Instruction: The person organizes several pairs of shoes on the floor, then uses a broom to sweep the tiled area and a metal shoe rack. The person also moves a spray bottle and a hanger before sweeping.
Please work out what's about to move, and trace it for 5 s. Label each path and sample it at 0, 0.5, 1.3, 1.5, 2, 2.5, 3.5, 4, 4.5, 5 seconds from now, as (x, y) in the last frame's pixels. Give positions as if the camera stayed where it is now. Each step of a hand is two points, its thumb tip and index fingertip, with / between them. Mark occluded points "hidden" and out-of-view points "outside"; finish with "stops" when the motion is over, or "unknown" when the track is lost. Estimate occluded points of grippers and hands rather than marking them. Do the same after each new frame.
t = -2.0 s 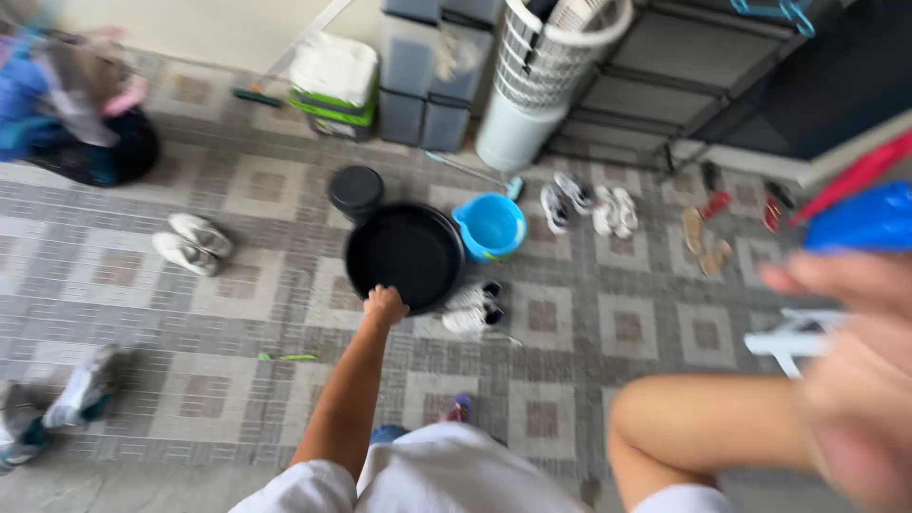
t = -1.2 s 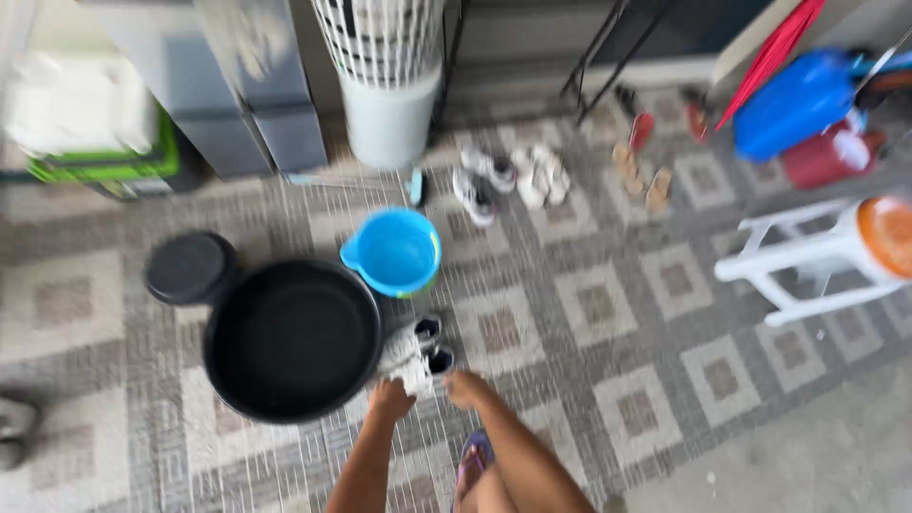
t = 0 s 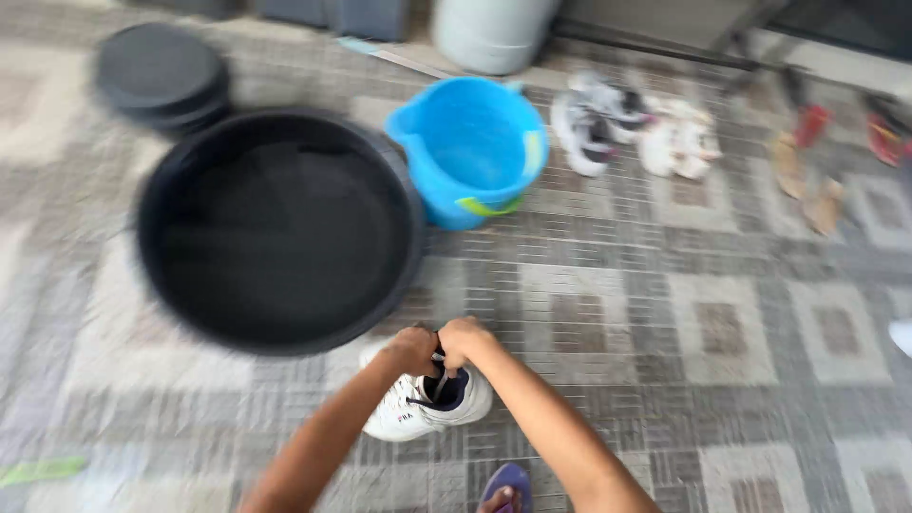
pair of white sneakers with dark lining: (423, 396) (67, 397) hidden hidden hidden hidden hidden hidden hidden outside
pair of gray sneakers with pink heels: (596, 120) (596, 120) (596, 120) (596, 120) (596, 120) (596, 120) (584, 127) (588, 168) (677, 213) (469, 292)
pair of cream sneakers: (678, 138) (678, 138) (678, 138) (678, 138) (678, 138) (678, 138) (653, 153) (642, 239) (671, 358) (572, 409)
left hand: (433, 370)/(435, 350) (135, 367)/(154, 346) (350, 269)/(348, 264) (441, 279)/(436, 269) (558, 244)/(552, 242) (574, 202)/(576, 175) (592, 186)/(589, 169) (581, 226)/(581, 205) (646, 282)/(631, 255) (553, 379)/(445, 337)
right hand: (455, 372)/(452, 350) (118, 395)/(128, 367) (352, 272)/(351, 262) (466, 259)/(463, 239) (583, 271)/(587, 252) (593, 228)/(597, 211) (640, 200)/(671, 188) (632, 269)/(641, 266) (673, 369)/(677, 367) (595, 405)/(590, 401)

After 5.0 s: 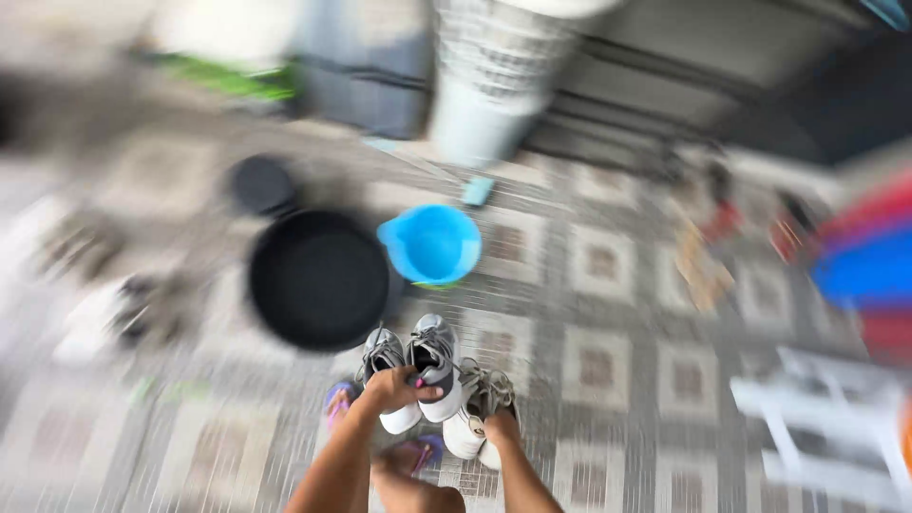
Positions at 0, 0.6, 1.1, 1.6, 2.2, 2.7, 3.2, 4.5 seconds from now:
pair of gray sneakers with pink heels: (410, 365) (93, 489) outside outside outside outside outside hidden
pair of cream sneakers: (482, 410) (298, 393) (180, 374) (68, 279) (6, 230) (6, 230) (6, 230) hidden
left hand: (438, 397)/(412, 370) (166, 498)/(148, 491) (1, 477)/outside outside outside outside outside (385, 414)/(396, 372)
right hand: (488, 411)/(491, 408) (293, 403)/(314, 397) (133, 376)/(153, 362) (12, 285)/(38, 280) outside outside outside (385, 427)/(422, 413)

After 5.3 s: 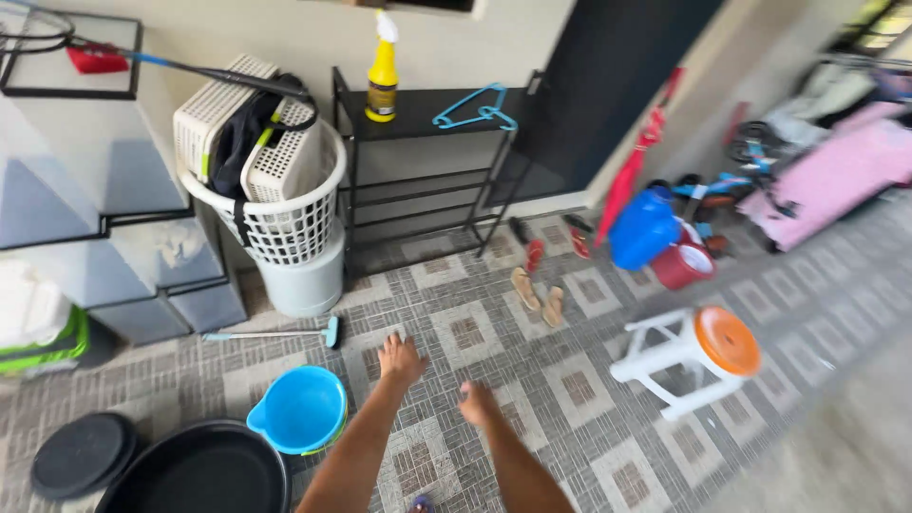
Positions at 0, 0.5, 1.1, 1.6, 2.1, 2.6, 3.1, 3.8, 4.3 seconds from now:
yellow spray bottle: (382, 78) (382, 78) (394, 61) outside outside outside outside outside outside
blue plastic hanger: (476, 111) (476, 111) (476, 111) (476, 111) (476, 111) (476, 111) (476, 111) (500, 107) (488, 84)
left hand: (428, 358)/(408, 333) (414, 181)/(403, 164) (398, 69)/(377, 54) outside (418, 27)/(409, 6) (410, 21)/(398, 5) (404, 17)/(395, 5) (470, 132)/(452, 120) (467, 134)/(443, 112)
right hand: (455, 396)/(459, 383) (431, 216)/(430, 202) (390, 100)/(405, 71) (413, 10)/outside (412, 1)/outside (410, 10)/outside (409, 11)/outside (439, 87)/(435, 78) (467, 91)/(469, 76)

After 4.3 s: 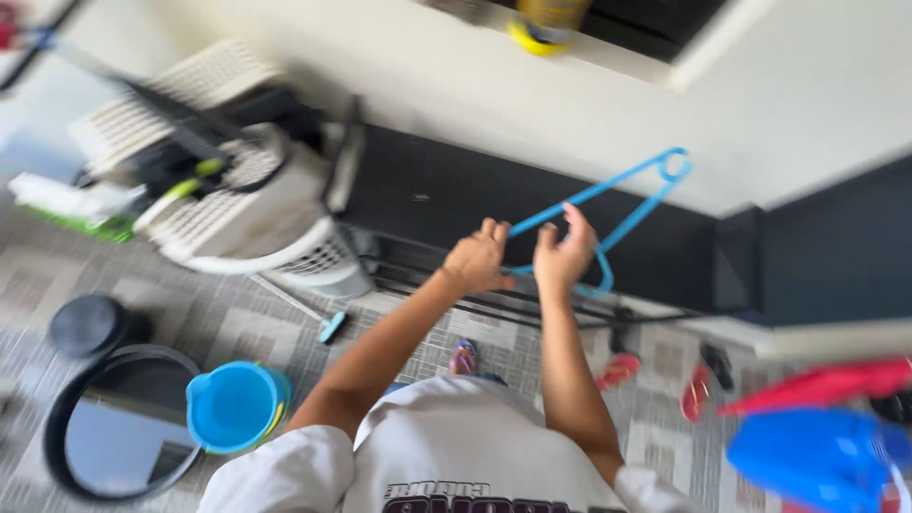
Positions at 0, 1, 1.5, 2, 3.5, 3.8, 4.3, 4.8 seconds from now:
blue plastic hanger: (598, 225) (280, 159) (270, 233) (270, 233) hidden hidden hidden hidden
left hand: (509, 283)/(498, 226) (247, 238)/(242, 231) (262, 241)/(228, 219) (277, 327)/(242, 319) outside outside outside outside
right hand: (549, 222)/(568, 201) (267, 159)/(263, 135) (283, 209)/(309, 164) (282, 330)/(272, 309) outside outside outside outside

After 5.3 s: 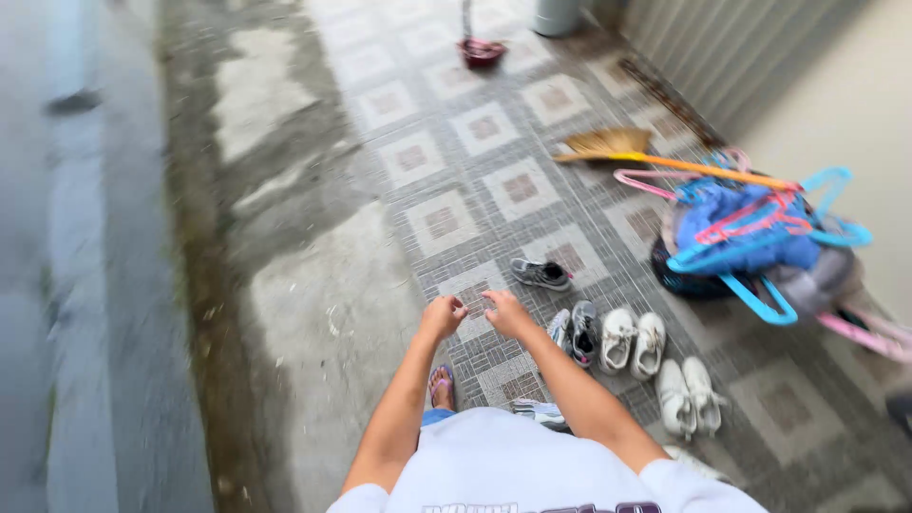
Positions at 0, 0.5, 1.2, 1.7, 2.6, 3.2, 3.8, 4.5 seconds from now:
straw broom with orange handle: (670, 162) (670, 162) (670, 162) (561, 179) (565, 134) (546, 133) (533, 123) (529, 217)
left hand: (464, 320)/(456, 316) (522, 210)/(501, 221) (597, 183)/(597, 180) (601, 172)/(610, 167) (601, 144)/(590, 160) (568, 144)/(564, 160) (504, 131)/(504, 157) (520, 244)/(506, 241)
right hand: (482, 321)/(479, 302) (535, 243)/(542, 233) (630, 193)/(642, 188) (629, 191)/(643, 184) (594, 190)/(600, 197) (553, 171)/(552, 175) (510, 173)/(509, 173) (453, 270)/(454, 272)

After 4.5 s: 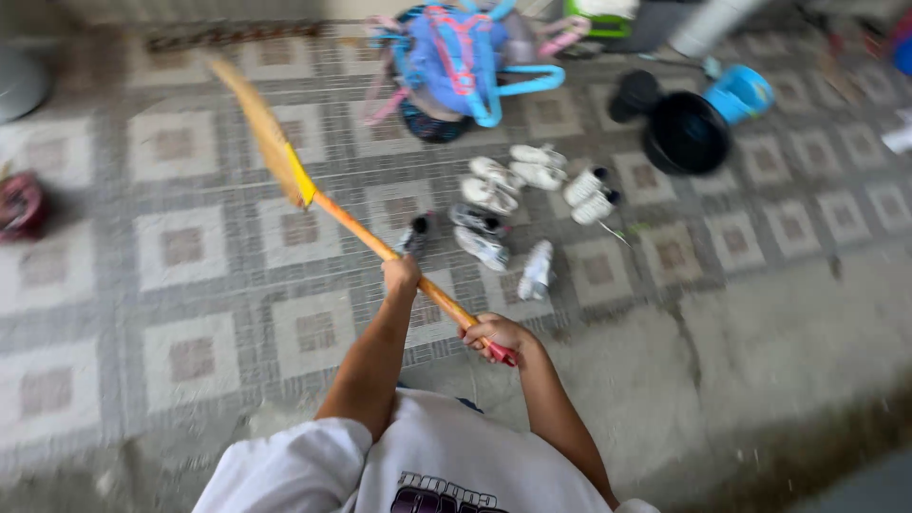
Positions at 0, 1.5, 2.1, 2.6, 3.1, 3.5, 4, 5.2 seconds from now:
straw broom with orange handle: (349, 222) (820, 220) outside outside outside outside outside outside
left hand: (409, 249)/(392, 260) (754, 284)/(733, 270) (835, 211)/(812, 221) (867, 153)/(840, 157) outside/(896, 95) outside outside outside
right hand: (465, 335)/(463, 334) (752, 299)/(748, 294) (857, 247)/(852, 247) outside outside outside outside outside

